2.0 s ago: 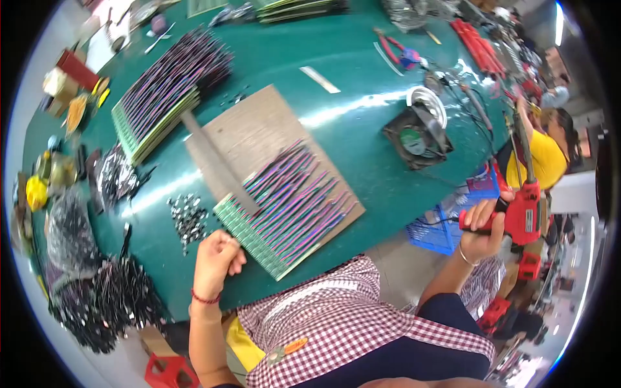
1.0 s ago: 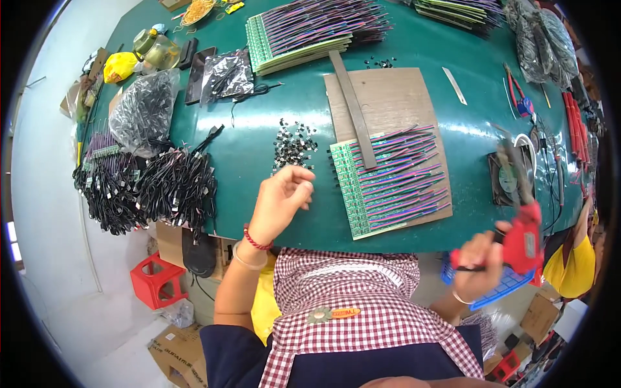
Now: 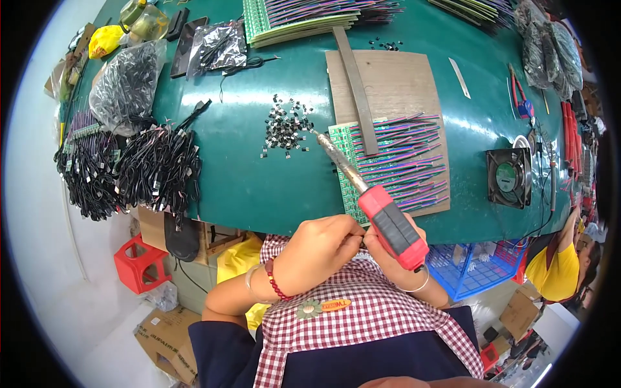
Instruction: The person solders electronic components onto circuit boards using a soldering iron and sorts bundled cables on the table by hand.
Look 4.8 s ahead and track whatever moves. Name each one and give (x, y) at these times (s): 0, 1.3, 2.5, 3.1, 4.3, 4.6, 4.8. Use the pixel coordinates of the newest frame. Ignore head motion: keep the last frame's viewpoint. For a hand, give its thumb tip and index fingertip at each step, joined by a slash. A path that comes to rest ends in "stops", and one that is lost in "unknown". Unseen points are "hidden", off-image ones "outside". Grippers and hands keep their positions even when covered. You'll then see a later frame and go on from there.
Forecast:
red soldering gun: (380, 210) (416, 229) (419, 230) (416, 229) (437, 226) (446, 224) (448, 208)
small black electronic component: (365, 233) (338, 176) (338, 177) (337, 177) stops
left hand: (358, 236)/(355, 234) (336, 182)/(330, 188) (335, 180)/(330, 186) (336, 180)/(331, 186) (285, 158)/(279, 154) (284, 161)/(281, 157) (320, 189)/(324, 183)
right hand: (369, 239)/(378, 212) (400, 253)/(404, 239) (402, 256)/(404, 235) (401, 257)/(403, 236) (416, 253)/(418, 229) (423, 249)/(423, 227) (420, 242)/(419, 214)

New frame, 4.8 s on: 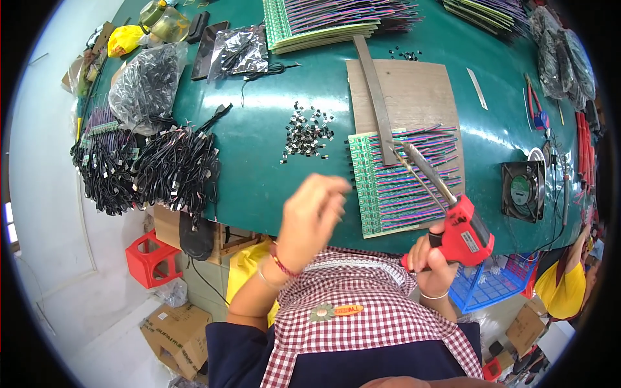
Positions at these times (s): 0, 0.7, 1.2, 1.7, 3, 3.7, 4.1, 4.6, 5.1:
red soldering gun: (462, 219) (445, 219) (437, 219) (401, 233) (435, 244) (429, 245) (431, 243) (441, 247) (432, 243)
small black electronic component: hidden hidden (394, 256) (379, 254) (354, 194) stops
left hand: (336, 197)/(341, 191) (394, 269)/(403, 265) (391, 260)/(399, 252) (373, 259)/(373, 253) (352, 196)/(345, 202) stops
right hand: (432, 253)/(433, 225) (407, 261)/(417, 228) (399, 260)/(413, 227) (383, 259)/(391, 235) (418, 269)/(419, 266) (411, 271)/(414, 269) (416, 269)/(416, 263) (422, 271)/(421, 261) (416, 270)/(415, 257)

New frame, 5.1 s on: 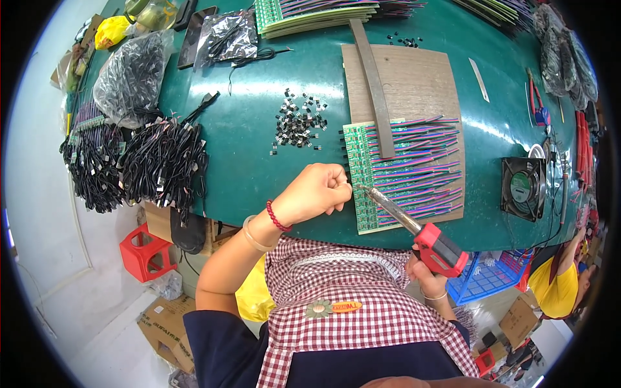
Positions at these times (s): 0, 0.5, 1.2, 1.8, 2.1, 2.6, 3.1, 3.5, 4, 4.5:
red soldering gun: (430, 239) (444, 240) (443, 228) (437, 213) (442, 213) (412, 216) (389, 217) (389, 229) (453, 231) (428, 244)
small black electronic component: hidden hidden hidden hidden hidden (377, 237) (366, 239) (362, 226) (357, 210) (352, 194)
right hand: (412, 266)/(412, 252) (423, 265)/(424, 241) (426, 253)/(427, 232) (417, 242)/(417, 221) (415, 246)/(420, 222) (380, 243)/(383, 238) (370, 248)/(381, 228) (372, 254)/(383, 232) (428, 257)/(431, 227) (409, 269)/(410, 266)

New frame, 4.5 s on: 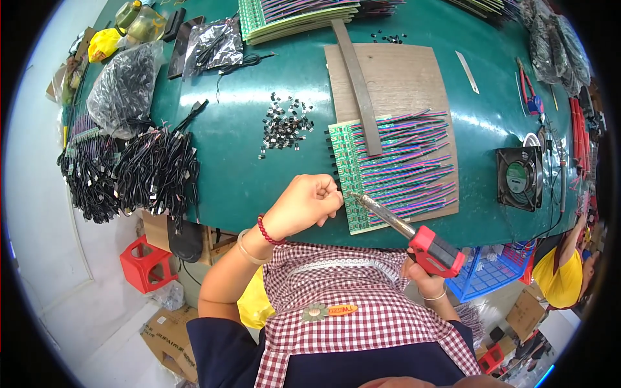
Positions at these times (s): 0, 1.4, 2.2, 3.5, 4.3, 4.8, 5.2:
red soldering gun: (425, 242) (426, 248) (431, 250) (452, 238) (438, 223) (394, 229) (364, 228)
small black electronic component: hidden hidden hidden hidden (395, 251) (370, 251) hidden
left hand: (341, 197)/(332, 204) (341, 198)/(335, 204) (341, 200)/(335, 205) (265, 157)/(253, 157) (387, 253)/(387, 247) (362, 257)/(360, 252) (354, 262)/(351, 257)
right hand: (406, 269)/(408, 265) (405, 274)/(406, 273) (408, 275)/(409, 269) (428, 264)/(430, 237) (390, 256)/(408, 223) (371, 256)/(378, 238) (362, 256)/(369, 228)

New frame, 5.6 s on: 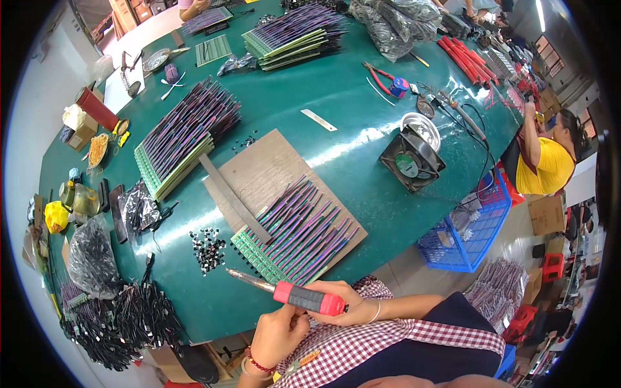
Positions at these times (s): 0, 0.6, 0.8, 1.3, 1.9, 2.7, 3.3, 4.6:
red soldering gun: (293, 295) (317, 294) (361, 257) (369, 270) (370, 272) (371, 274) (373, 273) (464, 161)
left hand: (305, 318)/(301, 313) (306, 318)/(302, 319) (279, 298)/(281, 301) (279, 286)/(277, 292) (280, 285)/(279, 292) (280, 285)/(279, 291) (280, 287)/(279, 292) (271, 288)/(268, 294)
right hand: (314, 317)/(300, 291) (325, 315)/(315, 294) (351, 293)/(347, 284) (370, 298)/(364, 285) (371, 298)/(372, 297) (373, 301)/(374, 299) (373, 301)/(370, 298) (466, 175)/(462, 167)

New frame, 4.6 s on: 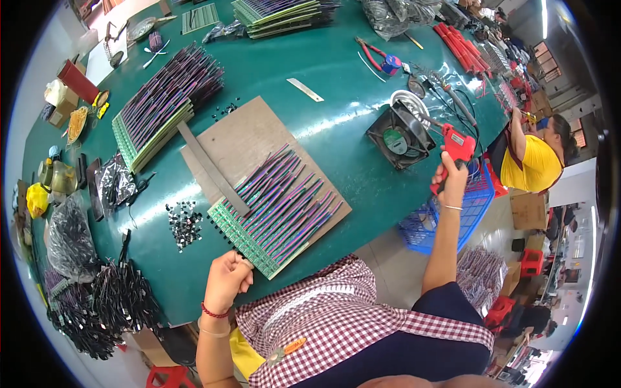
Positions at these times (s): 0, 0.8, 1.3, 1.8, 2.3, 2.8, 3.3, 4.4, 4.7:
red soldering gun: (454, 142) (348, 247) (361, 242) (362, 236) (369, 226) (374, 221) (366, 219) (304, 268) (300, 270)
left hand: (249, 263)/(247, 270) (256, 261)/(255, 268) (258, 259)/(256, 266) (242, 257)/(242, 259) (195, 204)/(188, 193) (199, 212)/(197, 209) (214, 246)/(214, 238) (295, 300)/(293, 294) (296, 299)/(291, 295)
right hand: (456, 156)/(452, 148) (352, 278)/(344, 264) (357, 274)/(348, 257) (360, 266)/(349, 248) (366, 259)/(355, 241) (370, 252)/(358, 232) (357, 255)/(347, 231) (306, 290)/(298, 278) (306, 292)/(298, 281)

